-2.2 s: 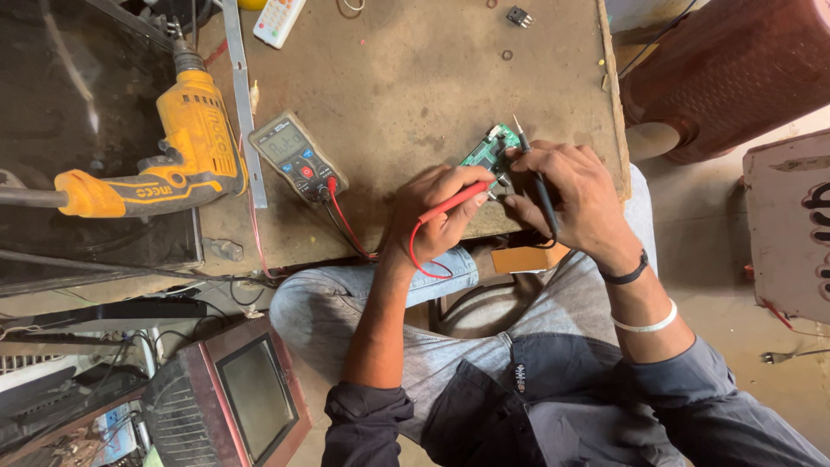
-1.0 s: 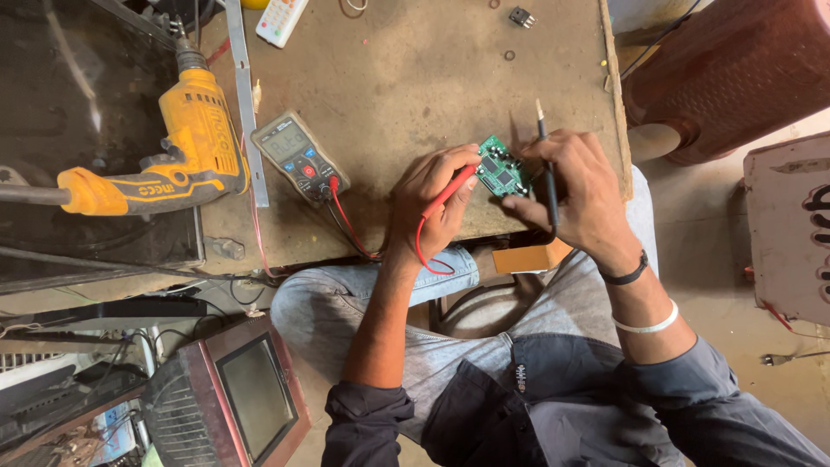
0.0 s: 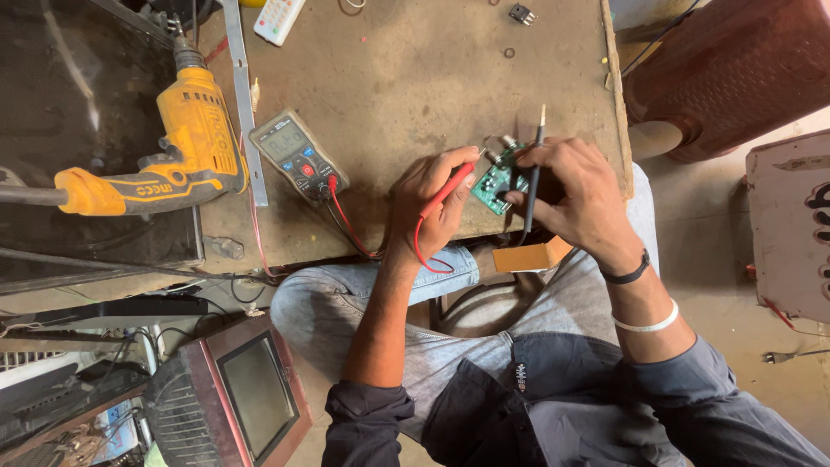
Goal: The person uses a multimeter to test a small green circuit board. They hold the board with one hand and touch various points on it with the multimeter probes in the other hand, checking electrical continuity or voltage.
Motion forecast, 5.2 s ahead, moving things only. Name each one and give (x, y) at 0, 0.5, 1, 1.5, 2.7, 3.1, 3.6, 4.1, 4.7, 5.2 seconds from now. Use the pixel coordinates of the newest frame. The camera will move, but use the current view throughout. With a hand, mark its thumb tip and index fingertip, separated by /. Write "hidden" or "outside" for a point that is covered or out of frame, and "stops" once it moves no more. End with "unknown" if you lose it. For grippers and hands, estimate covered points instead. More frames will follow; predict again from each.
small green circuit board: (502, 180) (499, 183) (495, 166) stops
red multimeter probe: (449, 188) (448, 188) (448, 189) (424, 168) (430, 164) stops
black multimeter probe: (534, 179) (528, 178) (544, 186) (575, 189) (580, 191) (583, 195) (599, 204) (595, 203) stops
left hand: (470, 176)/(470, 153) (468, 176)/(470, 153) (470, 179)/(470, 154) (447, 156)/(448, 145) stops
right hand: (510, 197)/(526, 163) (497, 212)/(521, 159) (510, 219)/(532, 176) (542, 172)/(556, 158) (565, 177)/(566, 173) (568, 181)/(561, 180) (585, 193)/(576, 194) (575, 193)/(568, 191) (576, 187)/(566, 186) (574, 184)/(563, 181)

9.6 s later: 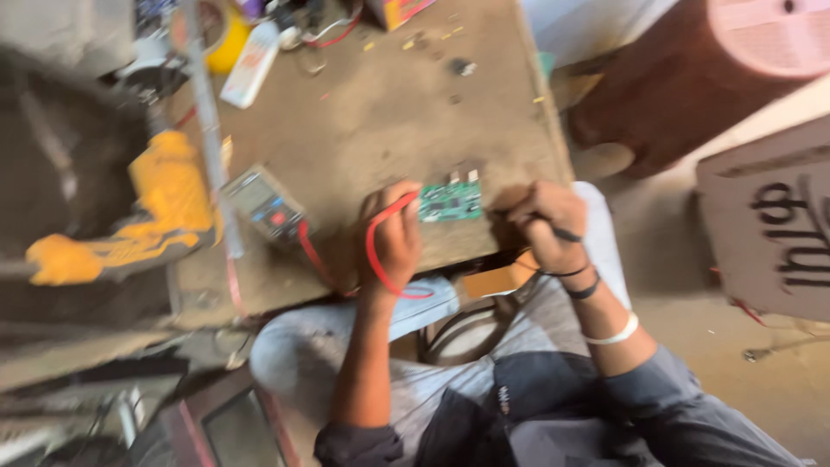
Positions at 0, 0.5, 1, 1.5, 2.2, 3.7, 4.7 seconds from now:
black multimeter probe: (547, 226) (545, 231) (543, 228) (547, 215) (544, 218) (530, 212) (520, 224)
right hand: (523, 213)/(512, 211) (527, 221)/(515, 218) (526, 221)/(516, 218) (525, 204)/(519, 201) (524, 206)/(517, 204) (507, 195)/(501, 192) (498, 218)/(494, 212)

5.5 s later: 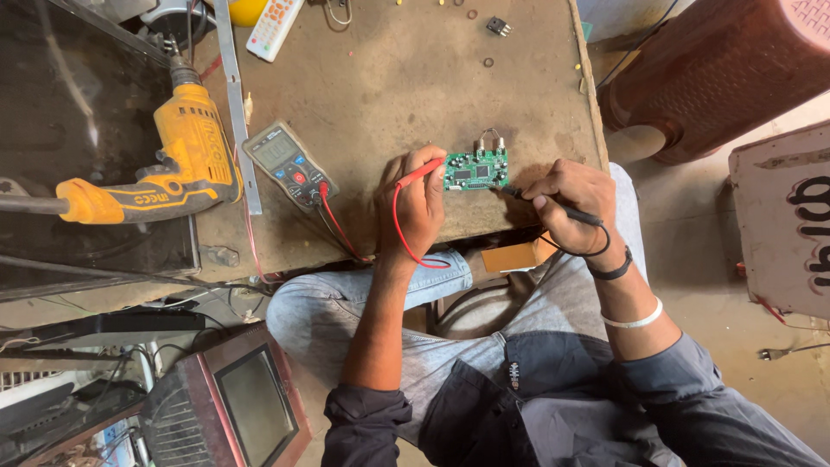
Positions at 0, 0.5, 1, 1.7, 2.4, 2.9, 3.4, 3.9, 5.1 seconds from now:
black multimeter probe: (560, 209) (555, 205) (554, 206) (530, 193) (530, 192) (529, 190) (532, 192) (529, 190) (532, 196)
right hand: (532, 193)/(529, 190) (530, 195)/(527, 192) (529, 192)/(526, 189) (513, 192)/(516, 178) (512, 191)/(517, 180) (511, 188)/(514, 177) (514, 188)/(517, 178) (513, 189)/(516, 180) (513, 196)/(517, 186)

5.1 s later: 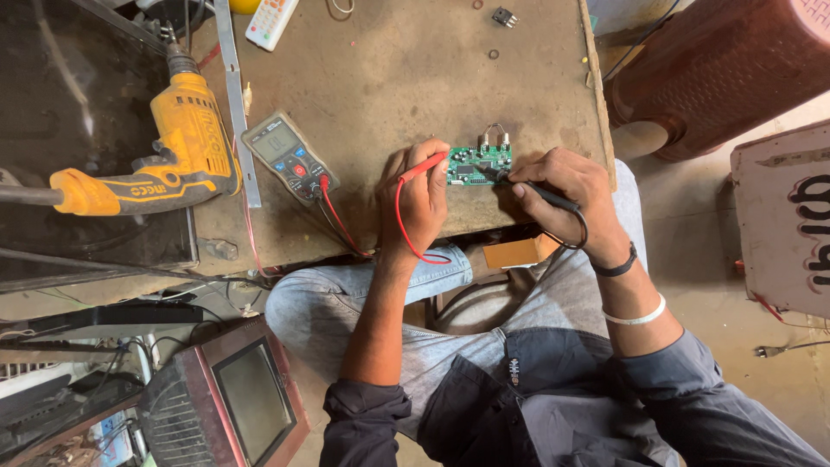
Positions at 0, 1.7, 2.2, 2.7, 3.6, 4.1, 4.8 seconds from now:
small green circuit board: (479, 165) hidden hidden (460, 174) (487, 152) (483, 139) (470, 125)
red multimeter probe: (424, 166) hidden hidden hidden (429, 152) (425, 141) (422, 131)
black multimeter probe: (537, 189) hidden hidden (543, 221) (560, 185) (548, 168) (534, 154)
right hand: (518, 188)/(522, 179) (510, 220)/(517, 199) unknown

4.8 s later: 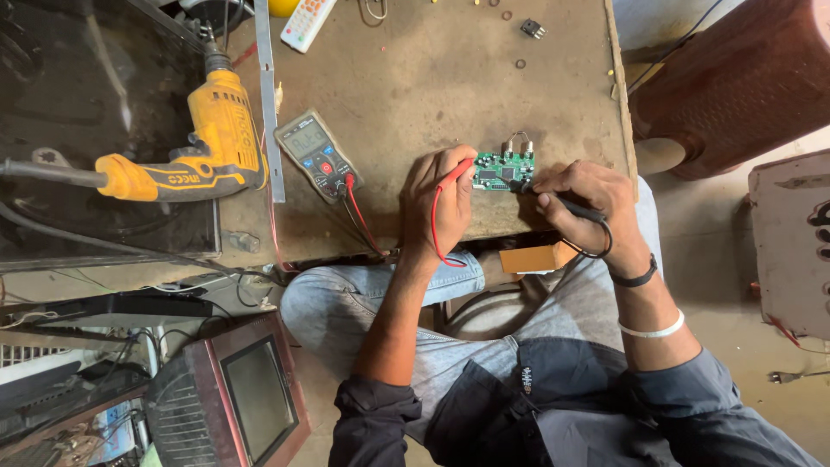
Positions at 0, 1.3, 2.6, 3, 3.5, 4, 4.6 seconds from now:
black multimeter probe: (564, 204) (563, 202) (583, 216) (585, 215) (581, 214) (578, 218) (585, 213)
right hand: (544, 196)/(549, 191) (541, 193)/(547, 190) (568, 204)/(568, 204) (569, 202)/(568, 202) (565, 204)/(566, 204) (561, 209)/(559, 206) (566, 200)/(564, 199)

